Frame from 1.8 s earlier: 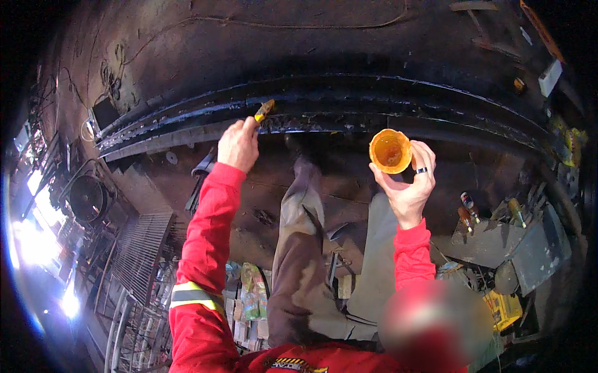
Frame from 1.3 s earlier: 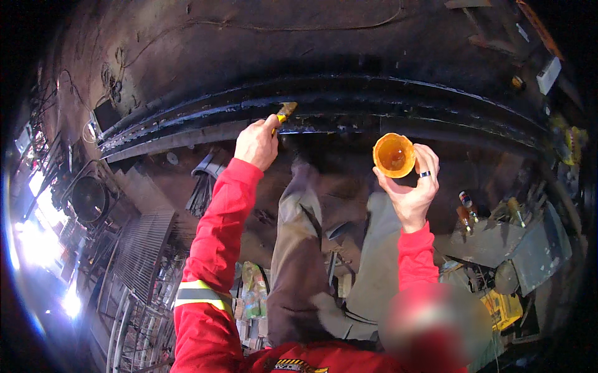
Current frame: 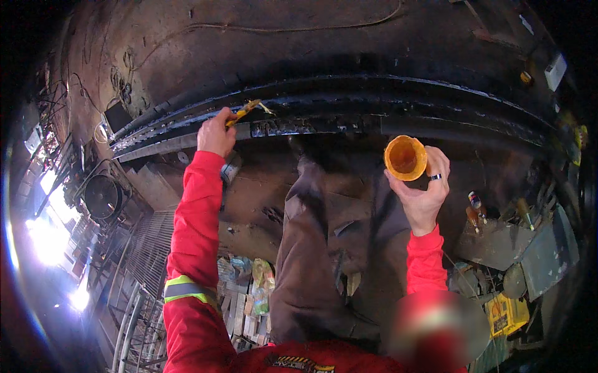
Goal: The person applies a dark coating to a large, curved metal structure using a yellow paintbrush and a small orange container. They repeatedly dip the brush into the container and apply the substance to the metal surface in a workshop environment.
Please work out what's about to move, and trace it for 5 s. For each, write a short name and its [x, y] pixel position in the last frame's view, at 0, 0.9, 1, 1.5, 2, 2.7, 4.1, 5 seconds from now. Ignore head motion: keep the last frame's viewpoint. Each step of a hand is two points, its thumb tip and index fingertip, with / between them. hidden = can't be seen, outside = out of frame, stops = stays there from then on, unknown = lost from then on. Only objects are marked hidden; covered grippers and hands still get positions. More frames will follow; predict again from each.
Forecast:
yellow paintbrush: [243, 112] [229, 124] [237, 127] [233, 135] [236, 126] [247, 122] [296, 104] [282, 119]
small orange container: [406, 159] [377, 159] [373, 160] [364, 159] [354, 161] [326, 159] [370, 167] [409, 174]
left hand: [234, 127]/[234, 118] [219, 136]/[220, 127] [225, 145]/[226, 136] [224, 152]/[222, 144] [228, 147]/[228, 136] [241, 142]/[242, 131] [289, 123]/[286, 112] [277, 136]/[277, 123]
right hand: [393, 173]/[417, 149] [366, 174]/[389, 147] [363, 174]/[386, 148] [353, 173]/[375, 146] [345, 179]/[360, 147] [319, 176]/[332, 144] [362, 184]/[382, 152] [395, 186]/[422, 159]

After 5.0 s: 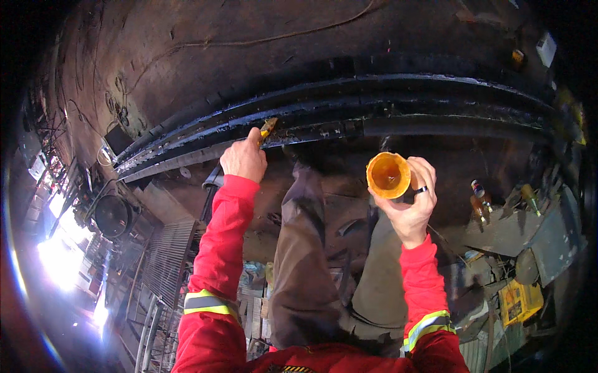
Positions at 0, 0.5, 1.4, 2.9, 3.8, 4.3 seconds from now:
yellow paintbrush: [264, 132] [272, 136] [322, 135] [310, 194] [275, 144] [288, 130]
small orange container: [389, 176] [395, 178] [406, 165] [371, 181] [377, 191] [400, 183]
left hand: [262, 149]/[260, 137] [267, 158]/[265, 143] [304, 153]/[301, 142] [278, 211]/[280, 198] [257, 164]/[254, 150] [282, 147]/[280, 136]
right hand: [377, 189]/[400, 160] [384, 194]/[408, 163] [398, 180]/[421, 153] [375, 197]/[393, 170] [375, 204]/[393, 180] [395, 197]/[414, 174]

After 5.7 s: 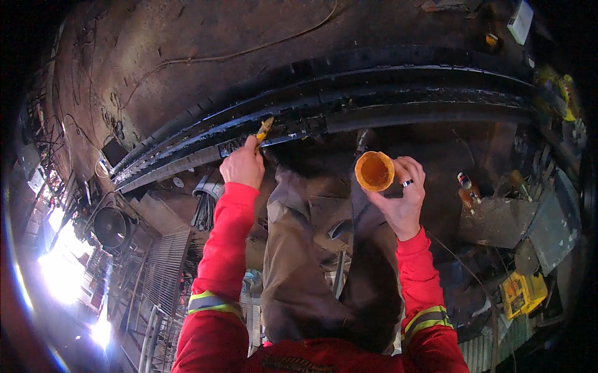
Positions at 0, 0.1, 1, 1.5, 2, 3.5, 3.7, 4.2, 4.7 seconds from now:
yellow paintbrush: [262, 134] [283, 132] [303, 119] [309, 125] [299, 120] [286, 120] [299, 117] [297, 122] [221, 135]
small orange container: [375, 173] [373, 172] [381, 169] [378, 169] [379, 171] [372, 161] [366, 160] [353, 159] [317, 165]
left hand: [261, 152]/[259, 143] [276, 150]/[274, 142] [295, 140]/[294, 131] [294, 143]/[299, 133] [283, 127]/[290, 124] [282, 133]/[280, 126] [293, 136]/[291, 129] [288, 143]/[287, 136] [222, 150]/[218, 144]
right hand: [370, 187]/[387, 160] [369, 187]/[385, 160] [375, 185]/[395, 158] [373, 184]/[391, 158] [374, 185]/[393, 158] [367, 175]/[383, 149] unknown

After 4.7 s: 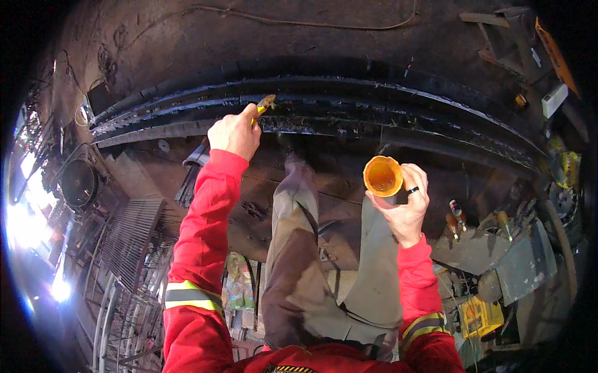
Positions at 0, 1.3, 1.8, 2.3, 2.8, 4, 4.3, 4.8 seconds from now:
yellow paintbrush: [262, 108] [344, 121] [330, 130] [249, 117] [227, 172] [171, 206] [149, 206] [142, 205]
small orange container: [383, 177] [419, 189] [431, 197] [368, 197] [311, 196] [193, 199] [168, 196] [151, 201]
left hand: [257, 127]/[255, 117] [336, 142]/[336, 132] [322, 156]/[323, 148] [243, 134]/[241, 126] [215, 191]/[210, 180] [168, 210]/[168, 204] [143, 210]/[144, 204] [136, 215]/[138, 209]
right hand: [374, 192]/[395, 168] [406, 203]/[434, 183] [419, 210]/[444, 191] [351, 212]/[380, 195] [301, 208]/[322, 196] [206, 207]/[191, 193] [182, 205]/[164, 188] [165, 213]/[146, 197]

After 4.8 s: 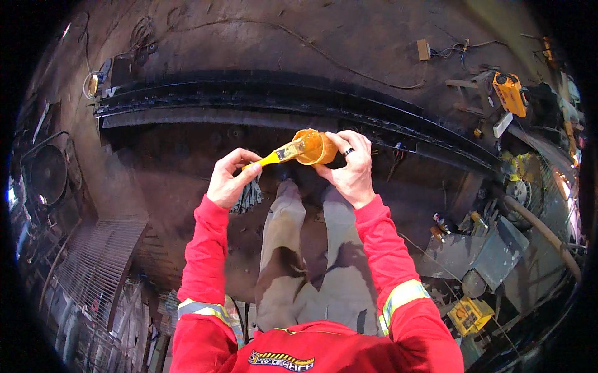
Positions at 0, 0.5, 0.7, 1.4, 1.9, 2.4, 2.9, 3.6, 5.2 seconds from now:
yellow paintbrush: [278, 156] [261, 116] [219, 95] [237, 113] [246, 107] [239, 105] [247, 104] [223, 101] [246, 106]
small orange container: [313, 147] [312, 142] [316, 145] [353, 135] [350, 131] [339, 130] [334, 128] [334, 125] [338, 126]
left hand: [259, 168]/[259, 163] [225, 144]/[230, 136] [184, 145]/[191, 131] [224, 124]/[222, 118] [236, 115]/[239, 109] [233, 112]/[231, 106] [239, 112]/[237, 107] [217, 106]/[215, 101] [236, 114]/[234, 108]
right hand: [319, 166]/[328, 136] [320, 159]/[329, 127] [319, 163]/[331, 134] [344, 149]/[361, 133] [334, 138]/[352, 126] [327, 138]/[343, 124] [322, 137]/[337, 121] [322, 133]/[336, 118] [326, 133]/[340, 120]

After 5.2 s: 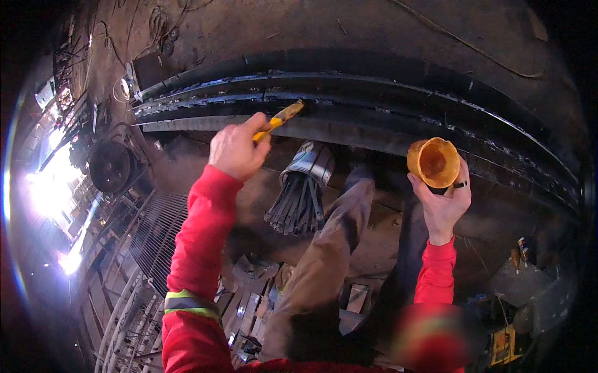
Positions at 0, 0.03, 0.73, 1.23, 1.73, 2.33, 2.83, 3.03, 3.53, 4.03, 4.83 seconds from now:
yellow paintbrush: [278, 120] [274, 123] [304, 123] [296, 113] [319, 132] [291, 125] [348, 123] [340, 125] [334, 136] [244, 133] [338, 122]
small orange container: [435, 163] [434, 163] [439, 166] [447, 171] [449, 168] [450, 167] [453, 167] [457, 167] [458, 163] [450, 159] [478, 160]
left hand: [264, 137]/[259, 127] [261, 140]/[257, 129] [292, 138]/[288, 127] [288, 128]/[282, 119] [305, 155]/[304, 146] [287, 143]/[281, 133] [340, 139]/[335, 128] [325, 142]/[322, 129] [324, 158]/[322, 149] [235, 152]/[230, 144] [330, 142]/[325, 131]
right hand: [413, 173]/[440, 152] [413, 174]/[440, 153] [417, 179]/[447, 156] [426, 181]/[457, 157] [427, 179]/[455, 156] [428, 178]/[458, 154] [432, 177]/[458, 158] [436, 177]/[463, 158] [436, 174]/[461, 154] [425, 171]/[451, 151] [456, 172]/[484, 154]

